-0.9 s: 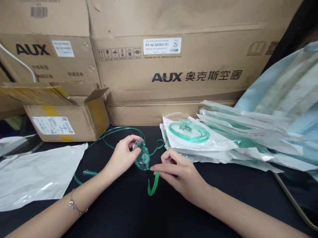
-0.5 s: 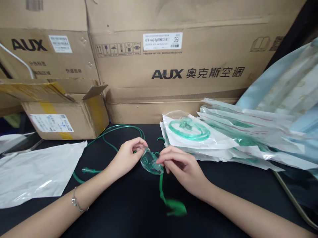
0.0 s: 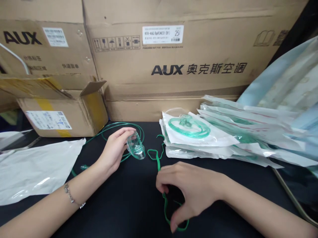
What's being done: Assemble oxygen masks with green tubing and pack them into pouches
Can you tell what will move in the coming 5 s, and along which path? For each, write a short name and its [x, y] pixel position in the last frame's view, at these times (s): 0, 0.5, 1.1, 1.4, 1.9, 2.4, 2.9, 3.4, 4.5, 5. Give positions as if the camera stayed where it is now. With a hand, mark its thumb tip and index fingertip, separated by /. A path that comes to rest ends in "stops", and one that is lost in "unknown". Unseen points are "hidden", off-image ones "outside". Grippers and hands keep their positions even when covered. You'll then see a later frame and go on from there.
clear green oxygen mask: [136, 145] [137, 152] [148, 157] [150, 157] [152, 159] [153, 157] [152, 155] [154, 157] [150, 166] [145, 167]
green elastic strap: [161, 185] [156, 175] [159, 177] [160, 172] [161, 167] [160, 168] [162, 165] [162, 164] [158, 174] [161, 171]
left hand: [136, 130]/[136, 130] [138, 136]/[141, 137] [152, 138]/[155, 146] [156, 145]/[155, 143] [159, 147]/[157, 145] [162, 150]/[156, 144] [161, 161]/[161, 146] [158, 166]/[164, 148] [157, 159]/[158, 152] [156, 166]/[152, 153]
right hand: [172, 228]/[163, 196] [173, 177]/[174, 180] [165, 163]/[168, 171] [163, 155]/[161, 154] [165, 154]/[161, 155] [166, 155]/[166, 150] [168, 156]/[165, 150] [167, 156]/[166, 154] [159, 166]/[159, 170] [162, 158]/[166, 167]

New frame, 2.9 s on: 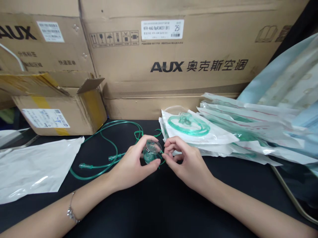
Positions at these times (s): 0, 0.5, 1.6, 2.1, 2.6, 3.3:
clear green oxygen mask: [152, 153] [153, 155] [149, 164] [143, 166] [141, 153] [163, 145]
green elastic strap: [161, 163] [162, 162] [157, 172] [160, 169] [156, 163] [168, 167]
left hand: [161, 159]/[160, 144] [157, 164]/[163, 146] [156, 157]/[157, 150] [155, 164]/[151, 151] [149, 152]/[146, 143] [147, 156]/[149, 150]
right hand: [167, 155]/[164, 148] [166, 154]/[165, 152] [158, 165]/[158, 168] [162, 156]/[165, 165] [165, 164]/[169, 169] [169, 144]/[169, 153]

